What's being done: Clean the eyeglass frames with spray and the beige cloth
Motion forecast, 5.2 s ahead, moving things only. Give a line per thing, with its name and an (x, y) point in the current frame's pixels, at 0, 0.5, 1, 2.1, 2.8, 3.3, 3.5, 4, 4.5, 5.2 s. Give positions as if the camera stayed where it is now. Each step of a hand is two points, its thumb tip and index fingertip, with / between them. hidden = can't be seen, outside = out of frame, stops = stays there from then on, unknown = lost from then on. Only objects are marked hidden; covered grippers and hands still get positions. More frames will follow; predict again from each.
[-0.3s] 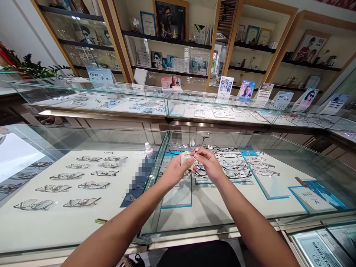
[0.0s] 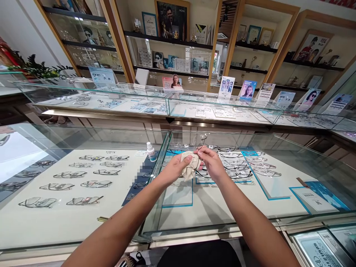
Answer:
thin dark-framed eyeglasses: (197, 148) (197, 149) (198, 148) (206, 139) (192, 150) (192, 151) (191, 147) stops
beige cleaning cloth: (190, 164) (189, 163) (188, 162) (204, 207) (203, 204) stops
left hand: (194, 157)/(200, 158) (193, 154)/(197, 155) (195, 157)/(197, 156) (211, 199)/(210, 196) (193, 159)/(186, 141) (193, 159)/(183, 145) (187, 152)/(174, 142) (185, 150)/(170, 141) (185, 150)/(172, 141) (186, 150)/(174, 139)
right hand: (198, 152)/(197, 155) (195, 155)/(195, 158) (194, 155)/(195, 158) (209, 144)/(207, 148) (201, 154)/(199, 160) (201, 155)/(200, 155) (199, 154)/(206, 141) (197, 152)/(206, 141) (197, 152)/(208, 142) (198, 153)/(209, 142)

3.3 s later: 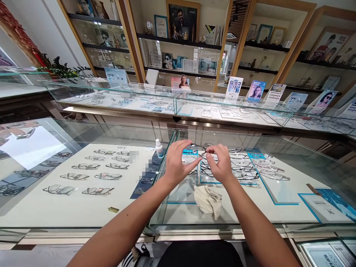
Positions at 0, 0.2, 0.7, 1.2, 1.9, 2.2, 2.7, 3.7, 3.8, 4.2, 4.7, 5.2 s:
thin dark-framed eyeglasses: (199, 149) (199, 145) (197, 143) (198, 143) (199, 143) (199, 144) (197, 145) (197, 144) (197, 144) (198, 145) (198, 142) (199, 145)
left hand: (199, 157)/(191, 142) (194, 150)/(182, 139) (192, 148)/(179, 139) (192, 148)/(180, 138) (193, 148)/(182, 137) (193, 148)/(180, 136) (192, 149)/(178, 137) (193, 149)/(180, 137) (193, 149)/(180, 137) (195, 152)/(182, 141) (194, 149)/(180, 137) (194, 150)/(179, 138)
right hand: (208, 154)/(207, 154) (206, 153)/(214, 140) (205, 151)/(213, 140) (205, 150)/(215, 141) (205, 151)/(216, 141) (205, 151)/(215, 142) (203, 151)/(212, 142) (205, 151)/(215, 140) (204, 151)/(215, 140) (203, 152)/(213, 140) (213, 146)/(215, 139) (216, 143)/(212, 142)

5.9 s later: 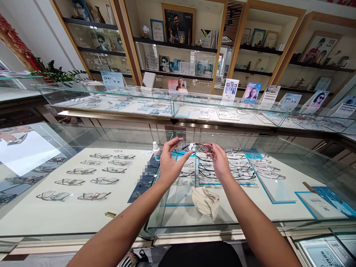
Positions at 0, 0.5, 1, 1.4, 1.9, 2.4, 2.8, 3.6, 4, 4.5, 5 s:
thin dark-framed eyeglasses: (196, 147) (196, 148) (199, 154) (199, 154) (198, 153) (198, 149) (197, 151) (196, 152) (191, 149) (187, 154) (187, 154)
left hand: (191, 152)/(178, 140) (192, 152)/(180, 139) (197, 160)/(193, 143) (197, 159)/(193, 142) (195, 158)/(193, 141) (189, 152)/(188, 147) (198, 157)/(198, 158) (195, 154)/(193, 156) (188, 150)/(188, 152) (181, 156)/(183, 158) (181, 156)/(182, 157)
right hand: (213, 144)/(206, 145) (212, 145)/(206, 145) (202, 155)/(203, 160) (201, 155)/(201, 160) (200, 156)/(200, 160) (205, 150)/(203, 153) (199, 153)/(198, 155) (198, 154)/(199, 154) (203, 150)/(203, 151) (206, 148)/(206, 149) (206, 148)/(206, 150)

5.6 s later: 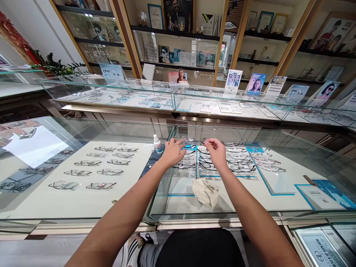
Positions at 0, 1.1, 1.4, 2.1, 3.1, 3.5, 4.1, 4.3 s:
thin dark-framed eyeglasses: (188, 145) (199, 144) (196, 145) (196, 142) (197, 143) (192, 145) (198, 140) (198, 140)
left hand: (185, 149)/(187, 148) (194, 147)/(197, 143) (195, 147)/(194, 148) (191, 143)/(190, 146) (190, 142)/(189, 144) (184, 136)/(182, 139) (196, 148)/(195, 148) (196, 148)/(197, 148)
right hand: (206, 142)/(205, 143) (201, 144)/(201, 147) (198, 147)/(198, 150) (209, 140)/(207, 142) (196, 151)/(198, 146) (198, 148)/(203, 149) (194, 151)/(192, 146) (196, 151)/(194, 147)

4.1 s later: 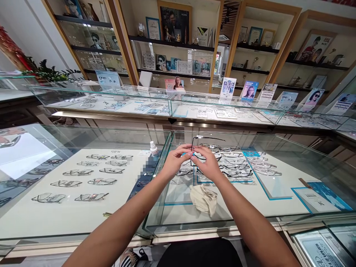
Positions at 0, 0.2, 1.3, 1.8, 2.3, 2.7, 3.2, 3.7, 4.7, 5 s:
thin dark-framed eyeglasses: (195, 146) (196, 146) (213, 139) (207, 140) (205, 142) (198, 147) (191, 150) (200, 146) stops
small white spray bottle: (154, 151) (154, 151) (153, 143) (173, 151) (174, 153) (177, 153) (178, 152) (188, 158) (150, 148) (149, 148)
left hand: (193, 154)/(193, 154) (194, 154)/(195, 154) (165, 141)/(162, 140) (169, 140)/(178, 155) (170, 141)/(178, 158) (172, 143)/(181, 155) (183, 147)/(183, 154) (196, 159)/(190, 161) (156, 146)/(151, 145) (157, 150)/(152, 146)
right hand: (192, 157)/(190, 152) (193, 156)/(192, 153) (211, 144)/(207, 145) (212, 145)/(210, 150) (205, 148)/(202, 152) (197, 152)/(194, 157) (191, 159)/(188, 164) (198, 150)/(195, 154) (206, 146)/(203, 152) (206, 146)/(203, 151)

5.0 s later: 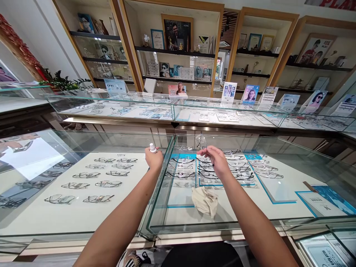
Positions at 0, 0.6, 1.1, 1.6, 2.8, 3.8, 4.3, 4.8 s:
thin dark-framed eyeglasses: (201, 147) (202, 147) (195, 151) (193, 155) (202, 149) (202, 149) (207, 146) (205, 145)
beige cleaning cloth: (205, 201) (205, 201) (205, 201) (205, 201) (204, 199) (203, 204) (196, 167) (196, 161)
left hand: (161, 153)/(155, 149) (160, 151)/(152, 148) (184, 154)/(176, 138) (194, 159)/(188, 145) (209, 188)/(207, 189) (207, 208)/(212, 199) (197, 159)/(194, 160) (193, 153)/(189, 155)
right hand: (207, 149)/(204, 153) (207, 148)/(204, 152) (204, 151)/(202, 157) (202, 156)/(201, 163) (209, 148)/(208, 154) (209, 148)/(207, 154) (213, 146)/(211, 151) (210, 146)/(206, 149)

